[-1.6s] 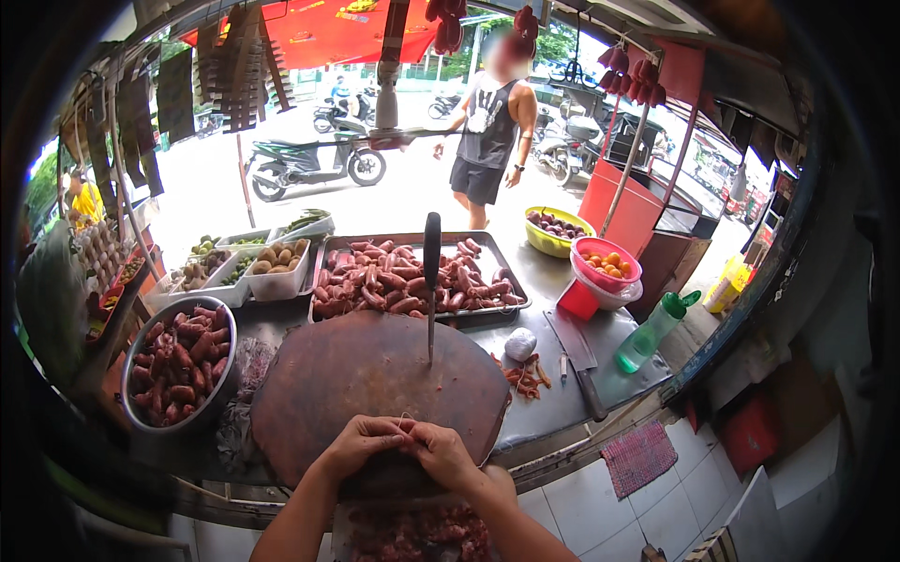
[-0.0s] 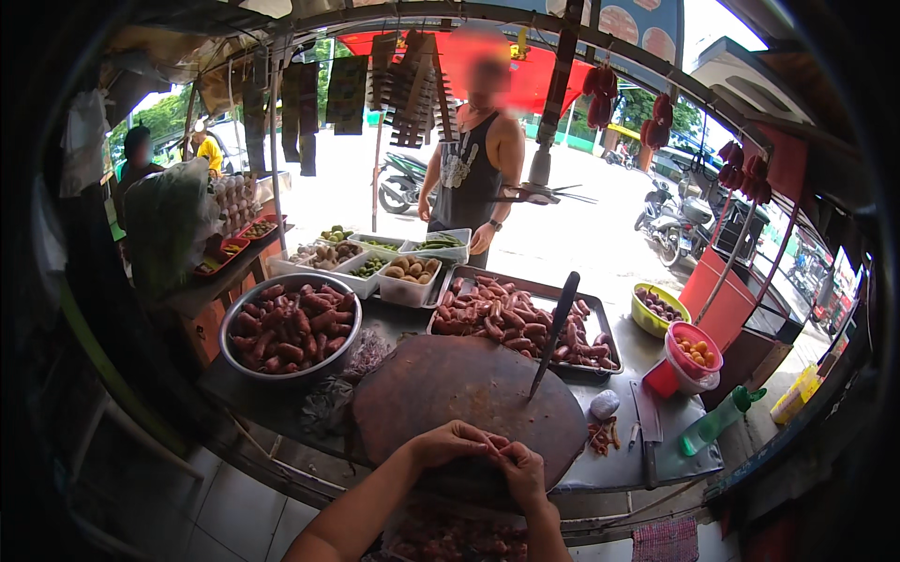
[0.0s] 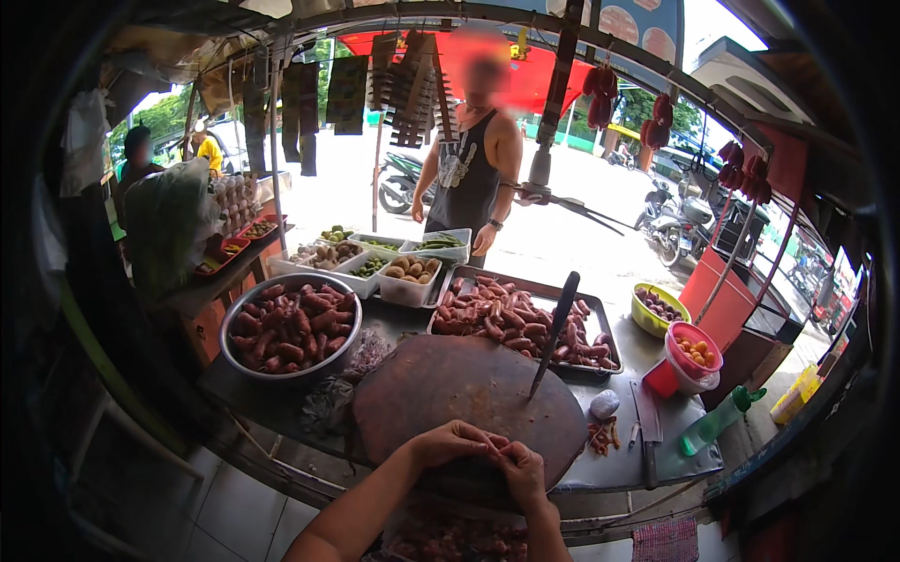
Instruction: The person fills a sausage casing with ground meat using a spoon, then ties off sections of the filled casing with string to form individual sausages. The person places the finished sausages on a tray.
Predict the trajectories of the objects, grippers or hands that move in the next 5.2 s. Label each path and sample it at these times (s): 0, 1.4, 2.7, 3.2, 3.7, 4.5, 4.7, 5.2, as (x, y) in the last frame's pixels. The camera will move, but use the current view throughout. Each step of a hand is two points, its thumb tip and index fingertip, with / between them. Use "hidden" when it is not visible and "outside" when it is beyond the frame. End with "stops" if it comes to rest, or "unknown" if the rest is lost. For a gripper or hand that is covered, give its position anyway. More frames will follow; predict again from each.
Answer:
white string piece: hidden hidden (528, 489) (508, 471) (521, 438) (559, 430) stops
left hand: (484, 448)/(494, 452) (482, 439)/(493, 441) (525, 494)/(534, 474) (519, 477)/(517, 481) (493, 452)/(498, 450) (391, 524)/(395, 511) stops
right hand: (492, 454)/(498, 454) (489, 454)/(496, 452) (535, 488)/(536, 493) (519, 488)/(527, 486) (548, 443)/(553, 436) (415, 549)/(411, 547) outside/(420, 560) outside

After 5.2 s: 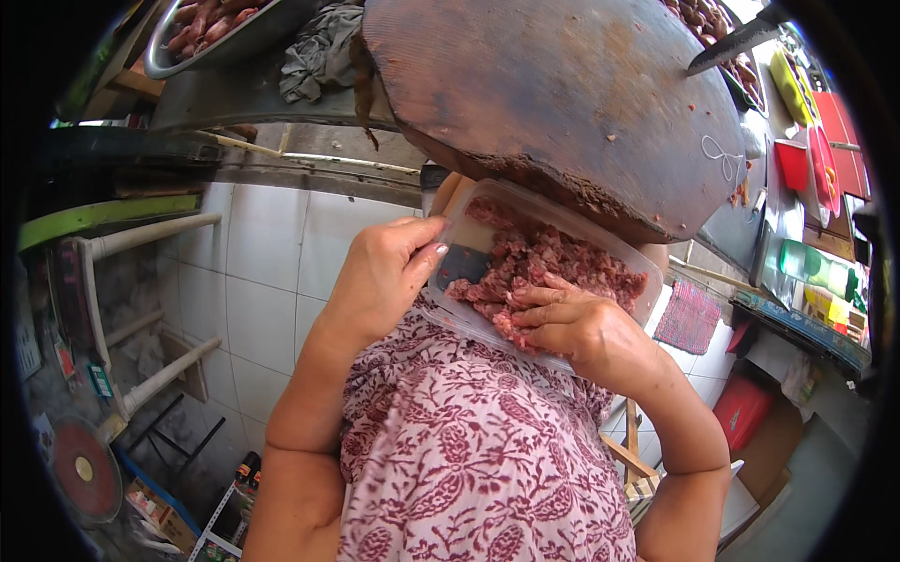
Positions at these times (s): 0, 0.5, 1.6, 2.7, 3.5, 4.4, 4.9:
left hand: (433, 248)/(443, 222) (439, 255)/(443, 224) (522, 282)/(525, 276) (541, 286)/(519, 291) (531, 311)/(558, 271) (490, 329)/(499, 298) (486, 327)/(499, 301)
right hand: (556, 348)/(534, 336) (569, 329)/(548, 318) (544, 289)/(541, 278) (555, 300)/(573, 298) (751, 183)/(753, 173) (614, 338)/(606, 318) (511, 262)/(511, 261)

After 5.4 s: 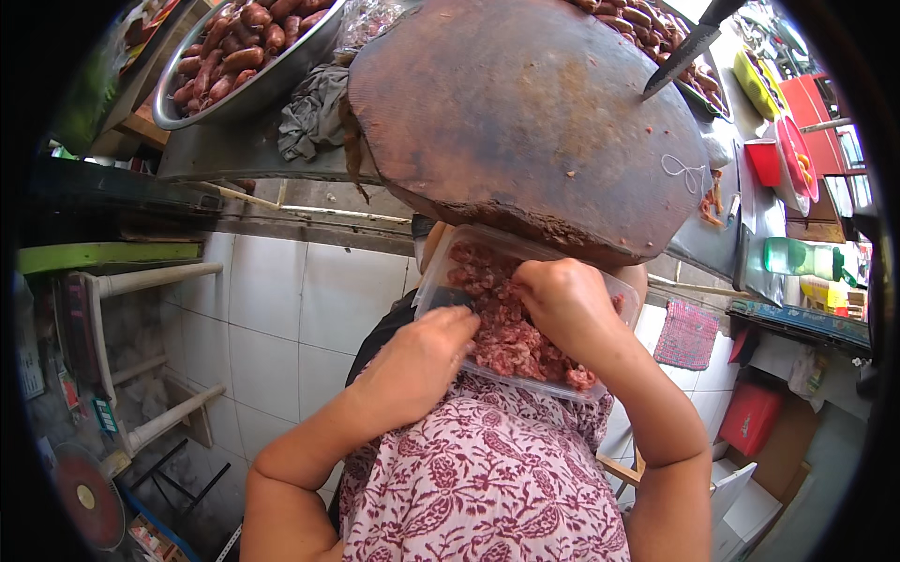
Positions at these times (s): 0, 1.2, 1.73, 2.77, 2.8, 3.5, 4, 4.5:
left hand: (466, 346)/(475, 320) (498, 309)/(513, 298) (456, 297)/(468, 292) (494, 341)/(500, 313) (487, 329)/(495, 306) (440, 303)/(451, 285) (479, 348)/(489, 333) (495, 341)/(514, 313)
right hand: (524, 292)/(527, 291) (552, 315)/(548, 314) (696, 256)/(699, 260) (562, 362)/(546, 346) (553, 367)/(534, 350) (504, 301)/(483, 287) (535, 369)/(526, 365) (547, 364)/(536, 356)

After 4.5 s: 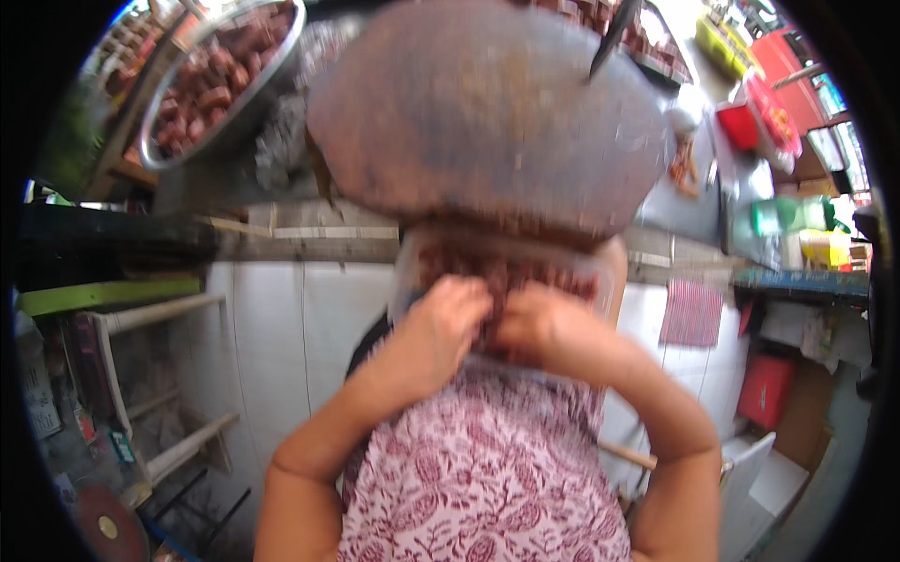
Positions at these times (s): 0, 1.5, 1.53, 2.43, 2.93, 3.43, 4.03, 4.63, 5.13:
left hand: (473, 335)/(487, 306) (500, 300)/(509, 298) (501, 307)/(511, 303) (499, 302)/(506, 285) (501, 307)/(509, 306) (497, 296)/(506, 292) (487, 331)/(501, 309) (450, 304)/(454, 290) (437, 310)/(452, 295)
right hand: (528, 353)/(515, 346) (515, 325)/(493, 284) (511, 328)/(490, 286) (526, 294)/(523, 283) (514, 326)/(518, 313) (529, 294)/(540, 280) (690, 153)/(695, 141) (572, 339)/(555, 319) (552, 302)/(548, 297)

